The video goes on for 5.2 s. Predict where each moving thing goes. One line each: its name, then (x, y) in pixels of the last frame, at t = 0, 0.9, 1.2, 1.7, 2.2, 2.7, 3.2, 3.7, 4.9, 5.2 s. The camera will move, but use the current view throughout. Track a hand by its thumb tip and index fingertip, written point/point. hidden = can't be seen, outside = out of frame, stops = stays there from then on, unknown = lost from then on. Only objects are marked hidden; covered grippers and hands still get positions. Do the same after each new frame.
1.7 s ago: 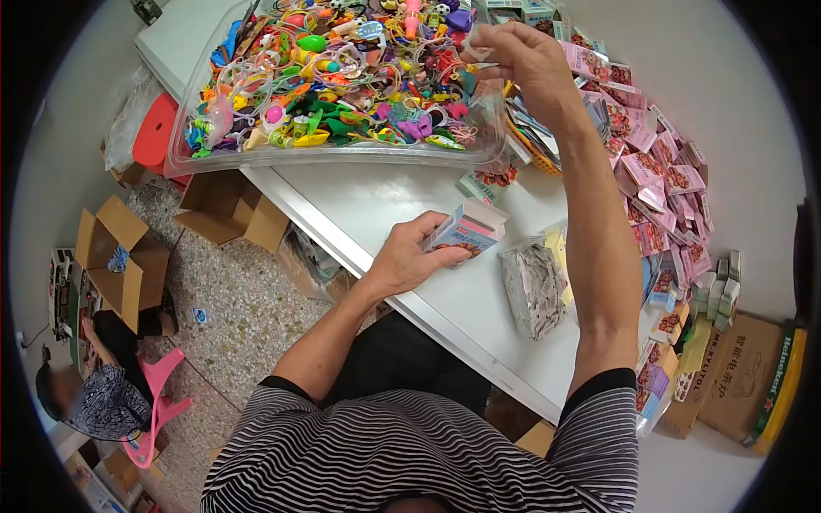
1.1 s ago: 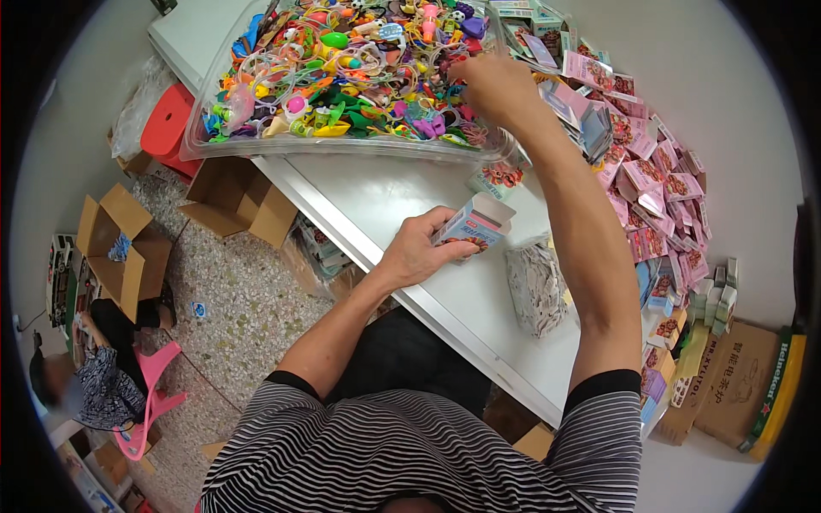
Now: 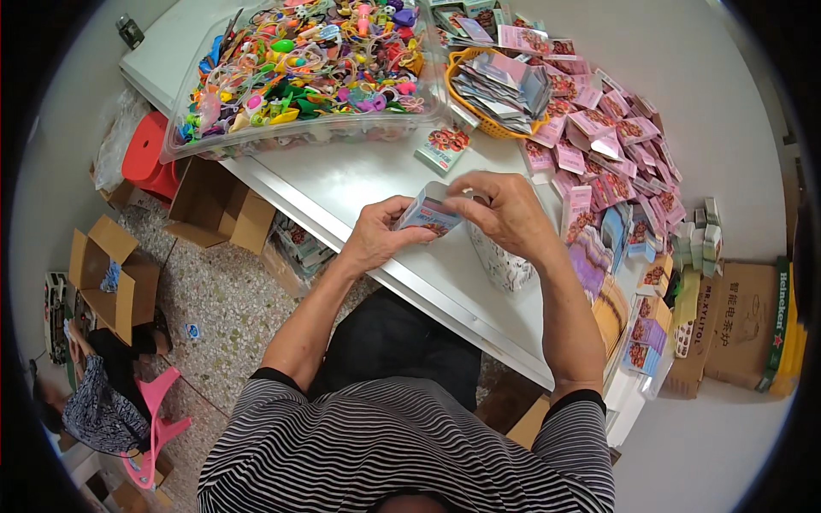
light blue printed carton: (430, 213) (432, 224) (434, 224) (428, 227) (412, 234) (417, 230) (414, 228) (419, 227) (640, 351) (635, 350)
left hand: (430, 236)/(429, 209) (444, 259)/(444, 233) (448, 257)/(448, 232) (440, 255)/(445, 234) (427, 269)/(435, 240) (420, 236)/(430, 224) (417, 230)/(425, 219) (417, 240)/(426, 225) (494, 229)/(488, 219) (502, 236)/(495, 227)
right hand: (454, 205)/(454, 192) (475, 229)/(475, 218) (472, 234)/(469, 223) (496, 246)/(485, 231) (454, 250)/(446, 236) (451, 253)/(450, 237) (447, 241)/(445, 229) (440, 251)/(441, 236) (666, 372)/(672, 371) (661, 364)/(667, 363)

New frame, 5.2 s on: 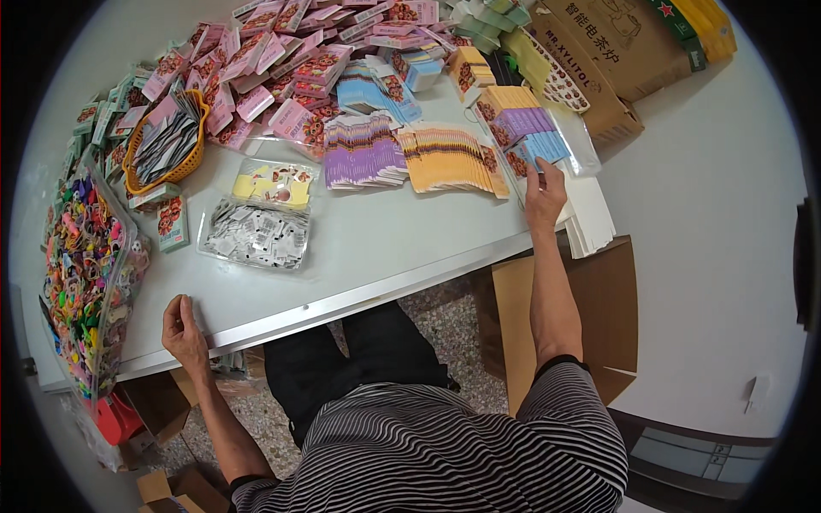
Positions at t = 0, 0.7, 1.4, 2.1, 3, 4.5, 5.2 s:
left hand: (183, 301)/(181, 296) (180, 300)/(179, 297) (184, 303)/(184, 300) (168, 323)/(166, 319) (171, 377)/(169, 370) (283, 458)/(272, 446) (299, 436)/(279, 426)
right hand: (531, 168)/(538, 159) (520, 175)/(532, 157) (511, 125)/(528, 109) (518, 135)/(524, 125) (434, 305)/(431, 305) (504, 363)/(499, 352) (510, 330)/(503, 321)

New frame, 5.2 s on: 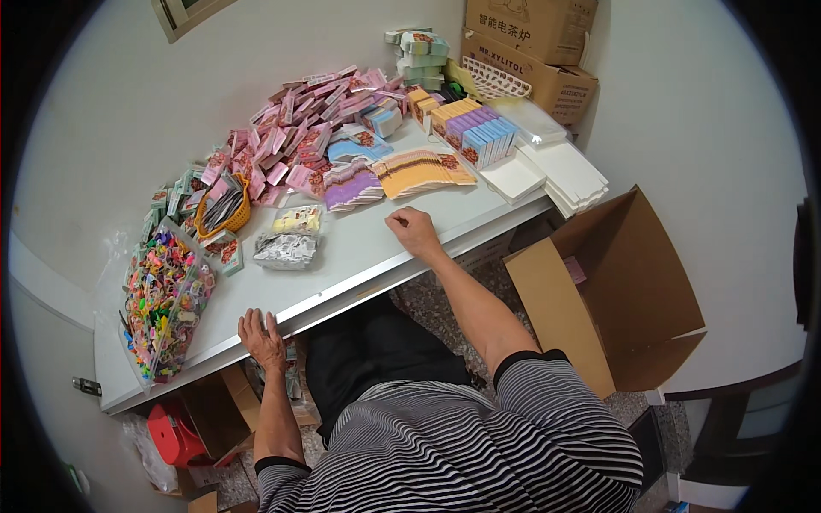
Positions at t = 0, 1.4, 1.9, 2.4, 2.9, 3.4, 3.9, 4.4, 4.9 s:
left hand: (266, 317)/(257, 311) (254, 288)/(247, 281) stops
right hand: (389, 219)/(391, 220) (355, 209)/(356, 208) (355, 208)/(357, 208) (354, 208)/(355, 208) stops

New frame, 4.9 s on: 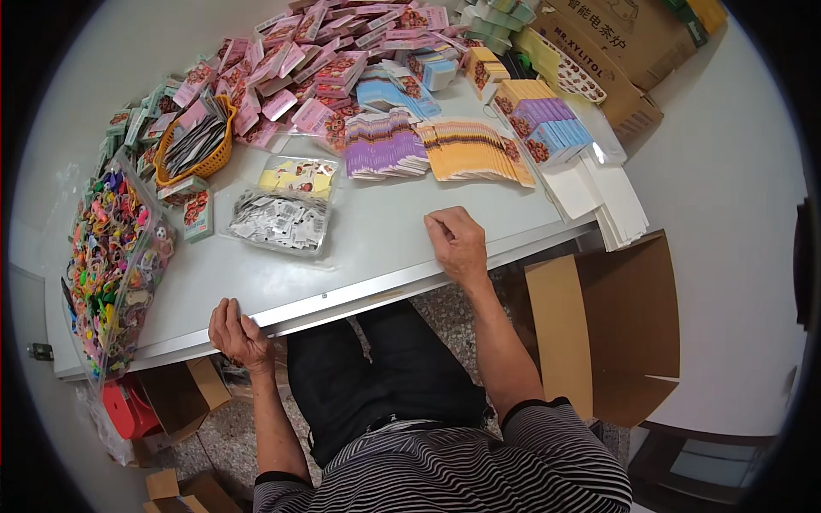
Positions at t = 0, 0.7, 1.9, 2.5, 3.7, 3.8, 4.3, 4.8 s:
closed green printed carton: (198, 213) (198, 213) (198, 213) (196, 207) (196, 267) (190, 274) (183, 279) (183, 286)
green printed carton with open flap: (182, 187) (182, 187) (182, 187) (182, 187) (182, 187) (182, 187) (182, 187) (177, 224)
left hand: (242, 317)/(231, 301) (234, 332)/(222, 317) outside (219, 228)/(199, 237) (179, 335)/(155, 312) (173, 332)/(152, 314) (145, 308)/(139, 302) (131, 309)/(124, 302)
right hand: (432, 221)/(433, 218) (421, 233)/(421, 231) (393, 280)/(395, 276) (462, 234)/(462, 231) (401, 278)/(401, 273) (395, 278)/(395, 273) (153, 272)/(154, 243) (144, 271)/(139, 244)

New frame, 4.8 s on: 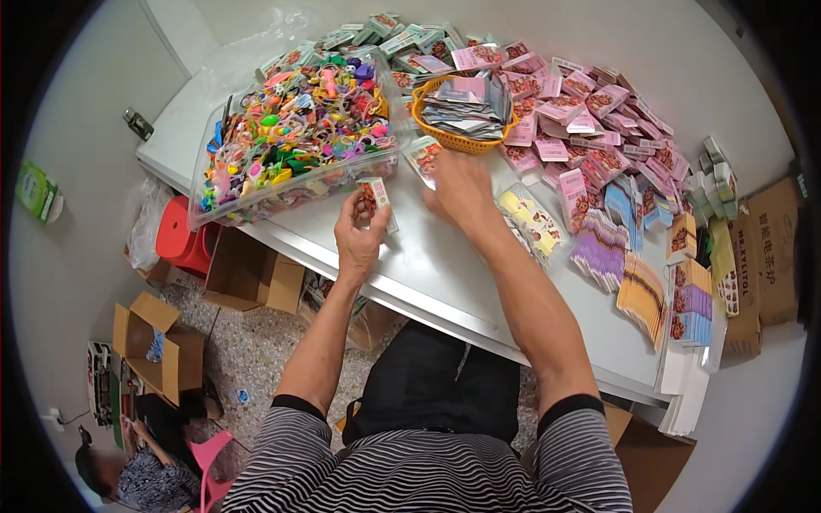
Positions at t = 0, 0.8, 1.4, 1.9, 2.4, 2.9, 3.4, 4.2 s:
green printed carton with open flap: (426, 160) (457, 270) (439, 267) (430, 231) (431, 225) (423, 220) (418, 228) (450, 249)
flat gray foil packet: hidden hidden hidden hidden (475, 76) (460, 70) (462, 98) (457, 214)
left hand: (383, 206)/(365, 188) (384, 253)/(374, 239) (430, 266)/(434, 256) (417, 229)/(416, 219) (416, 211)/(410, 195) (404, 200)/(398, 186) (394, 214)/(390, 197) (438, 240)/(438, 224)
right hand: (430, 191)/(445, 168) (483, 294)/(446, 276) (451, 287)/(443, 274) (483, 245)/(487, 230) (440, 86)/(438, 65) (443, 82)/(444, 82) (478, 93)/(478, 91) (474, 225)/(470, 202)

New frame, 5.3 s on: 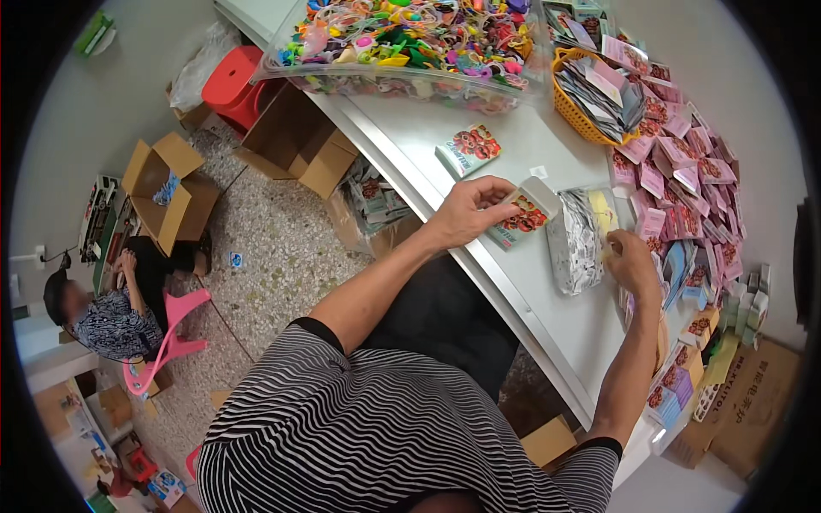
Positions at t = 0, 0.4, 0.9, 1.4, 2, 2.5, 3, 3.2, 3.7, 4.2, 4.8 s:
green printed carton with open flap: (521, 214) (540, 205) (560, 210) (563, 211) (553, 210) (555, 212) (552, 204) (554, 201) (566, 196) (560, 195) (555, 193)
small cartoon sticker card: hidden hidden hidden (631, 241) (649, 224) (585, 202) hidden hidden hidden hidden hidden
left hand: (514, 211)/(518, 195) (531, 199)/(533, 182) (554, 204)/(555, 189) (557, 204)/(558, 189) (545, 203)/(546, 187) (546, 212)/(551, 193) (542, 203)/(548, 185) (545, 197)/(548, 179) (559, 188)/(559, 171) (554, 190)/(553, 175) (548, 189)/(548, 175)
right hand: (613, 259)/(612, 238) (636, 250)/(632, 228) (643, 256)/(642, 245) (631, 250)/(636, 241) (652, 232)/(645, 234) (594, 212)/(591, 206) (625, 211)/(622, 207) (649, 223)/(649, 220) (680, 249)/(678, 244) (634, 227)/(641, 217) (640, 210)/(642, 205)

